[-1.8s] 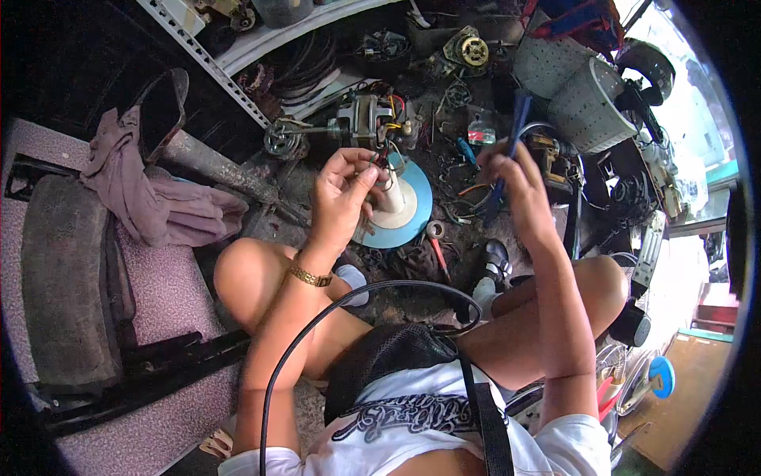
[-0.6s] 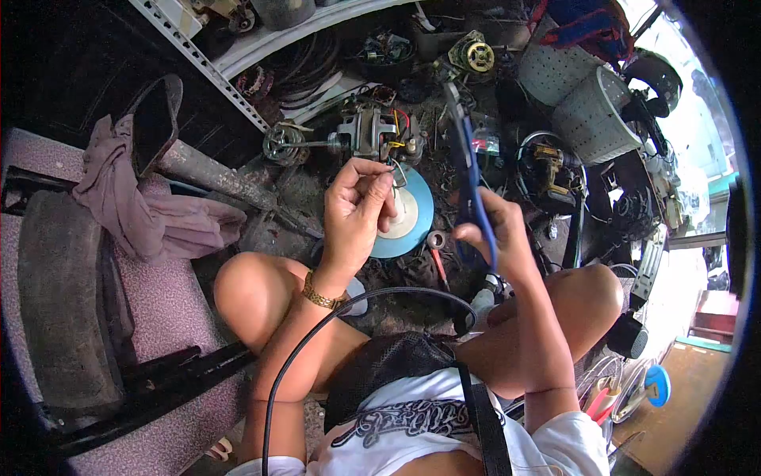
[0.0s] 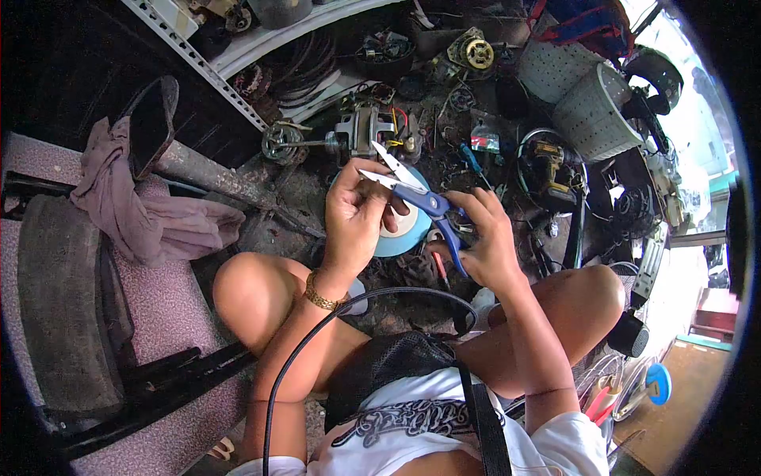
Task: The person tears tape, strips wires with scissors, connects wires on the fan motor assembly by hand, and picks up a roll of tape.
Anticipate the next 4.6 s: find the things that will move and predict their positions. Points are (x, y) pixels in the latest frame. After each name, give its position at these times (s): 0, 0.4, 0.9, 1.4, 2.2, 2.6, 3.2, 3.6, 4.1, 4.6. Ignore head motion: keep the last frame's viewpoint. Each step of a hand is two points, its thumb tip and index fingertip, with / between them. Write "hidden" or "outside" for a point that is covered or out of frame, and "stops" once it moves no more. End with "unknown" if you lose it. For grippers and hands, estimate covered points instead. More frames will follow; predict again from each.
blue-handled scissors: (426, 201) (431, 201) (448, 197) (436, 199) (436, 201) (433, 202) (434, 202) (435, 203) (435, 203) (446, 226)
short green wire: (389, 176) (391, 178) (410, 173) (409, 176) (404, 186) (398, 185) (396, 187) (396, 189) (398, 190) (416, 183)
left hand: (388, 179)/(389, 177) (395, 180)/(396, 178) (405, 181)/(407, 174) (404, 186)/(406, 176) (404, 190)/(406, 191) (398, 191)/(402, 186) (402, 189)/(408, 184) (403, 189)/(409, 183) (407, 188)/(409, 186) (409, 186)/(411, 185)
right hand: (436, 246)/(449, 196) (442, 243)/(456, 202) (445, 244)/(464, 206) (439, 247)/(456, 201) (451, 242)/(457, 200) (455, 241)/(458, 199) (457, 238)/(458, 198) (460, 238)/(459, 197) (456, 237)/(457, 196) (442, 259)/(434, 219)

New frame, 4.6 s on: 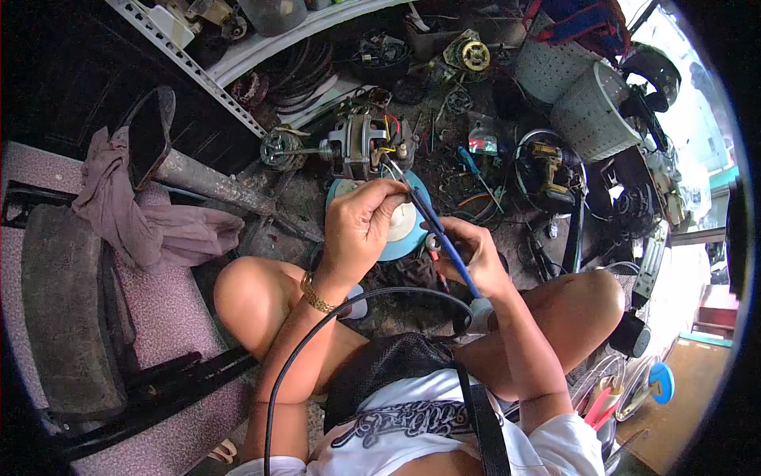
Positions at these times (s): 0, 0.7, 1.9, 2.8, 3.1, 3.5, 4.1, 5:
blue-handled scissors: (438, 232) (480, 235) (468, 239) stops
short green wire: (407, 190) (340, 187) (336, 197) (388, 222) (373, 207) (359, 193) (359, 192) hidden
left hand: (400, 193)/(403, 192) (334, 189)/(340, 181) (331, 195)/(333, 182) (382, 217)/(398, 205) (341, 199)/(346, 189) (364, 197)/(361, 182) (363, 194)/(361, 184) (363, 189)/(368, 186)
right hand: (435, 264)/(427, 225) (470, 246)/(484, 244) (405, 199)/(397, 192) (383, 208)/(384, 185) (388, 187)/(390, 179) (393, 182)/(394, 176) (389, 180)/(393, 171) (368, 192)/(372, 168)

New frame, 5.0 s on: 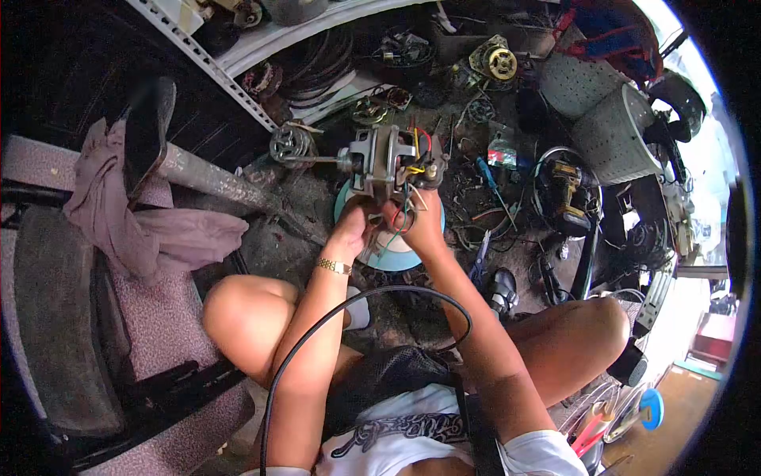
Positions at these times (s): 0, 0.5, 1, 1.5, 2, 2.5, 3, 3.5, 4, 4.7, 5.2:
short green wire: hidden hidden hidden hidden hidden (374, 201) (388, 203) (384, 211) (385, 228) (401, 227) (399, 230)
left hand: (378, 201)/(384, 197) (382, 200)/(385, 195) (382, 200)/(384, 188) (382, 203)/(388, 194) (379, 200)/(389, 196) (376, 205)/(362, 197) (388, 207)/(386, 202) (378, 211)/(374, 207) (378, 220)/(372, 219) (387, 211)/(392, 201) (386, 207)/(387, 199)
right hand: (385, 208)/(390, 182) (389, 206)/(394, 169) (403, 196)/(404, 191) (398, 199)/(402, 181) (394, 201)/(396, 180) (397, 205)/(401, 195) (406, 205)/(407, 197) (402, 221)/(404, 226) (385, 212)/(378, 209) (402, 213)/(399, 212) (408, 224)/(400, 224)

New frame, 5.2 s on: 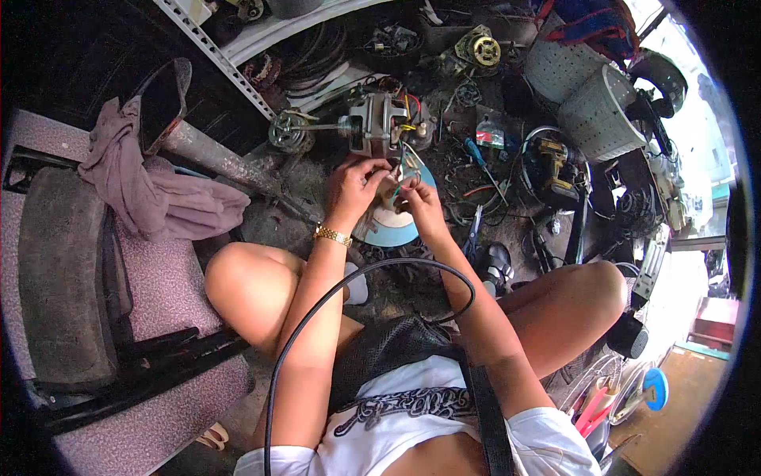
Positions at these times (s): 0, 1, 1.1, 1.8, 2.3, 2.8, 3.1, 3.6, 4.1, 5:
blue-handled scissors: (473, 232) (473, 232) (475, 233) (471, 236) (475, 237) (411, 227) (401, 207) (415, 205) (405, 197) (408, 192)
short green wire: (394, 193) (379, 198) (379, 201) (381, 203) (379, 202) (385, 171) (375, 173) stops
right hand: (402, 186)/(394, 187) (441, 214)/(455, 216) (447, 254)/(469, 251) (452, 263)/(469, 258) (464, 247)/(471, 240) (413, 240)/(430, 218) (410, 227)/(425, 206) (421, 224)/(435, 204) (419, 222)/(433, 199) (434, 220)/(429, 196)

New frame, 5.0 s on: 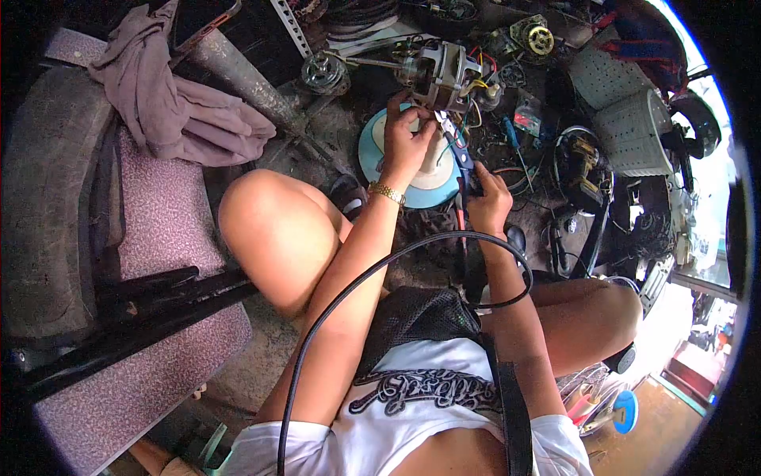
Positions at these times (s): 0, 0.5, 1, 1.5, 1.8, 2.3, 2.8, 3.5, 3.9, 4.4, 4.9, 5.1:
blue-handled scissors: (460, 152) (466, 146) (470, 145) (461, 161) (455, 177) (458, 186) (478, 201) (494, 209) stops
short green wire: (426, 120) (428, 115) (420, 112) (419, 108) (439, 125) (442, 124) (432, 123) (430, 131) (434, 125) (427, 124) (425, 129) (435, 127)
fan motor assembly with wires: (449, 76) (452, 75) (452, 78) (455, 81) (454, 87) (449, 84) (449, 82) (441, 80) (442, 81) (435, 83) (427, 89) (439, 85)
left hand: (433, 127)/(427, 122) (433, 121)/(434, 112) (437, 124)/(435, 115) (445, 125)/(444, 114) (441, 123)/(438, 126) (440, 126)/(437, 125) (433, 121)/(434, 119) (421, 128)/(426, 121) (417, 132)/(430, 120) (427, 122)/(430, 115) (425, 130)/(418, 112) (432, 121)/(432, 110)
right hand: (474, 188)/(476, 162) (489, 184)/(487, 153) (496, 179)/(490, 148) (457, 185)/(475, 169) (443, 197)/(460, 180) (446, 208)/(448, 188) (484, 204)/(489, 192) (442, 141)/(439, 136) (445, 129)/(450, 123) (440, 150)/(443, 139) (443, 145)/(445, 144) (451, 142)/(451, 137)

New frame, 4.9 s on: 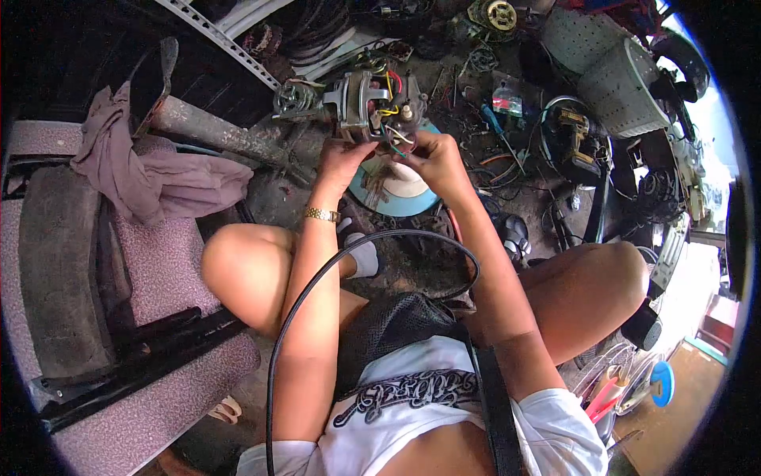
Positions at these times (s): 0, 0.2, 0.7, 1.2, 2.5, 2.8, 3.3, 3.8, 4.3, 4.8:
short green wire: (378, 144) (385, 141) (387, 137) (381, 137) (371, 140) (360, 149) (364, 152) (366, 151) (363, 149) (363, 143)
fan motor assembly with wires: (369, 105) (377, 98) (392, 86) (392, 92) (384, 95) (382, 94) (382, 94) (381, 92) (379, 94) (375, 100)
left hand: (378, 145)/(371, 127) (382, 135)/(382, 123) (392, 136)/(397, 122) (387, 144)/(388, 132) (381, 138)/(376, 132) (371, 137)/(365, 133) (379, 144)/(374, 142) (379, 143)/(374, 142) (373, 140)/(368, 141) (373, 138)/(374, 139)
right hand: (398, 156)/(400, 154) (403, 152)/(403, 147) (401, 141)/(404, 132) (398, 144)/(401, 130) (384, 135)/(385, 122) (379, 141)/(383, 131) (389, 141)/(388, 129) (385, 140)/(387, 124) (390, 147)/(392, 132) (390, 154)/(388, 136)

